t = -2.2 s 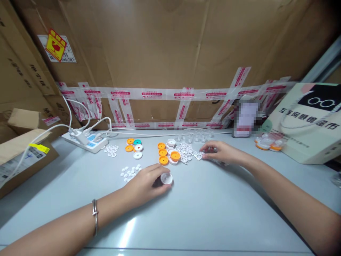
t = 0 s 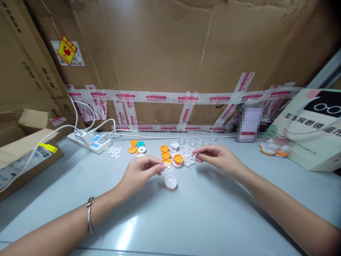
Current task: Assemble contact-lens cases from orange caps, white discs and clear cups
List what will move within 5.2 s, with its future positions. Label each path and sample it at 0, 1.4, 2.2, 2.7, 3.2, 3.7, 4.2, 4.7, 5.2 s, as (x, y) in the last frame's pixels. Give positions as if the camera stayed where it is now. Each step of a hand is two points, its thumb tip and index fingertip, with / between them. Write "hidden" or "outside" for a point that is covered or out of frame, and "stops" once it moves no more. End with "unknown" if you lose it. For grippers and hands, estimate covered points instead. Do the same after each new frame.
white lens holder frame: (168, 166) (170, 172) (171, 173) (172, 174) (173, 172) (174, 172) (168, 164) stops
white lens basket flap: (194, 156) (173, 170) (172, 172) (173, 173) (174, 172) (176, 171) (171, 163) stops
white lens basket flap: hidden hidden hidden hidden hidden hidden (197, 158) (199, 159) (192, 154)
left hand: (164, 166)/(164, 167) (170, 168)/(168, 174) (170, 169)/(167, 176) (171, 171)/(167, 176) (172, 172)/(168, 171) (172, 177)/(170, 174) (164, 167)/(162, 168) (163, 167)/(162, 168) (166, 168)/(164, 168)
right hand: (195, 156)/(193, 154) (177, 178)/(172, 172) (181, 180)/(171, 174) (176, 177)/(171, 173) (183, 178)/(171, 173) (176, 173)/(170, 168) (203, 146)/(203, 146) (198, 156)/(200, 158) (192, 156)/(195, 154)

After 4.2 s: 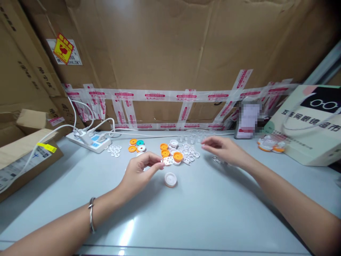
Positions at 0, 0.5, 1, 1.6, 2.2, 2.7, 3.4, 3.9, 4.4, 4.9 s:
white lens holder frame: (168, 161) (168, 160) (170, 162) (171, 166) (169, 167) (169, 170) (171, 171) (172, 170) (172, 170) (177, 161)
white lens basket flap: (197, 155) (199, 156) (191, 151) (174, 164) (171, 167) (172, 170) (172, 171) (173, 170) (173, 171) (179, 160)
left hand: (164, 164)/(162, 165) (163, 164)/(162, 165) (166, 165)/(164, 165) (169, 169)/(167, 169) (167, 168)/(164, 170) (169, 169)/(165, 170) (168, 171)/(171, 170) (168, 172)/(171, 172) (170, 173)/(171, 174) (174, 188)/(171, 173)
right hand: (202, 143)/(202, 143) (197, 153)/(199, 154) (191, 153)/(194, 151) (176, 167)/(172, 162) (176, 172)/(171, 168) (179, 174)/(170, 174) (178, 174)/(170, 171) (178, 175)/(172, 171) (177, 175)/(173, 170) (178, 163)/(174, 156)

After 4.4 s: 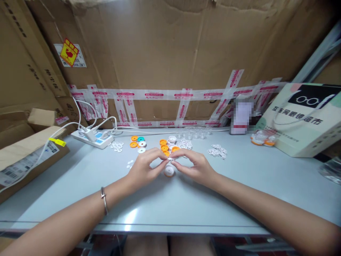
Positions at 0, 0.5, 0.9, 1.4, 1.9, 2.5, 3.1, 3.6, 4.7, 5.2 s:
orange and white case cap: (169, 170) (169, 170) (168, 163) (168, 163) (169, 164) (169, 164) (169, 163) (169, 165) (169, 163) (168, 156)
white lens holder frame: (170, 159) (175, 152) (170, 158) (169, 160) (169, 162) (169, 161) (169, 161) (169, 162) (170, 159) (170, 149)
white lens basket flap: (170, 159) (176, 151) hidden hidden hidden hidden hidden hidden hidden hidden
clear plastic cup: hidden hidden hidden hidden hidden hidden (213, 126) (172, 154) (171, 157) (170, 147)
left hand: (168, 161)/(169, 163) (172, 176)/(169, 163) (171, 168)/(171, 158) (172, 169)/(171, 158) (171, 168)/(172, 159) (171, 169)/(170, 160) (171, 169)/(171, 159) (172, 170)/(171, 158) (173, 169)/(168, 163) (173, 161)/(170, 156)
right hand: (174, 163)/(170, 159) (175, 153)/(171, 148) (170, 160)/(170, 158) (171, 162)/(171, 162) (170, 163)/(172, 163) (206, 126)/(207, 124) (209, 125)/(215, 122) (171, 160)/(171, 151) (171, 163)/(171, 154) (171, 151)/(171, 145)

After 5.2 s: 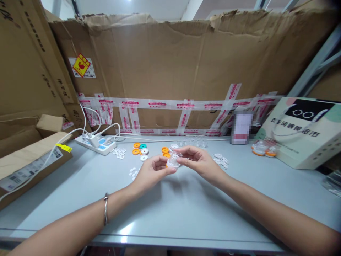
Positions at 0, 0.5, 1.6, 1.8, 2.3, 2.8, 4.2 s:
orange and white case cap: (172, 164) (172, 167) (171, 168) (170, 167) (172, 178) (171, 168) (170, 167)
white lens holder frame: (174, 158) (174, 160) (173, 162) (173, 162) (175, 168) (175, 160) (173, 160)
clear plastic cup: (175, 156) (174, 158) (174, 160) (174, 160) (175, 166) (176, 158) (174, 159)
left hand: (177, 169)/(174, 164) (176, 172)/(174, 168) (176, 170)/(170, 168) (175, 170)/(172, 167) (173, 176)/(176, 176) (176, 171)/(176, 167) (175, 169)/(174, 165)
right hand: (176, 160)/(175, 154) (176, 161)/(174, 157) (172, 158)/(171, 152) (173, 159)/(170, 152) (176, 166)/(168, 160) (173, 164)/(176, 149) (172, 163)/(177, 157)

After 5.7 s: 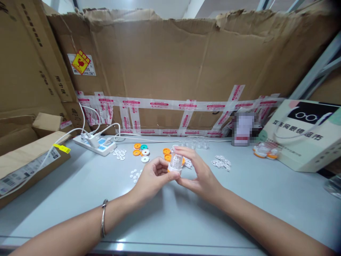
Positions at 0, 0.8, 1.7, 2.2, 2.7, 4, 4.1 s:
orange and white case cap: (175, 169) (173, 169) (171, 169) (168, 164) (166, 166) (168, 163) (169, 165)
white lens holder frame: (177, 160) (175, 160) (173, 158) (170, 154) (167, 159) (169, 154) (170, 155)
clear plastic cup: (177, 158) (175, 158) (173, 156) (170, 153) (168, 157) (169, 153) (170, 153)
left hand: (180, 173)/(171, 170) (180, 173)/(176, 167) (175, 170)/(180, 169) (174, 165)/(174, 162) (174, 167)/(166, 164) (172, 163)/(172, 158) (168, 160)/(176, 157)
right hand: (176, 175)/(172, 153) (179, 170)/(171, 155) (176, 161)/(173, 152) (176, 144)/(175, 151) (169, 155)/(174, 156) (180, 154)/(173, 148) (181, 152)/(173, 149)

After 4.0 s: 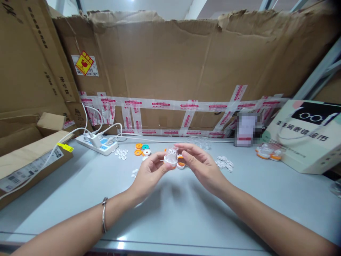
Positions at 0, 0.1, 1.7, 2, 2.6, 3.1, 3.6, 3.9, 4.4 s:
orange and white case cap: (170, 162) (172, 165) (269, 155) (279, 163) (277, 161) (275, 158) stops
white lens holder frame: (172, 154) (172, 155) (272, 151) (281, 159) (281, 157) (279, 153) stops
clear plastic cup: (172, 152) (173, 153) (274, 150) (283, 158) (282, 155) (281, 151) stops
small white gear: hidden hidden hidden hidden (124, 152) (178, 175) stops
large white disc: (145, 158) (145, 158) (145, 158) (145, 158) (145, 158) (145, 158) (148, 159) (149, 159) (162, 160)
left hand: (174, 163)/(174, 157) (170, 160)/(178, 157) (146, 137)/(145, 133) (115, 145)/(117, 147) (120, 156)/(121, 157) (173, 177)/(177, 180) (167, 162)/(168, 161) (148, 160)/(144, 157) (162, 164)/(160, 158)
right hand: (182, 154)/(175, 148) (183, 152)/(175, 149) (262, 157)/(273, 152) (269, 162)/(285, 157) unknown

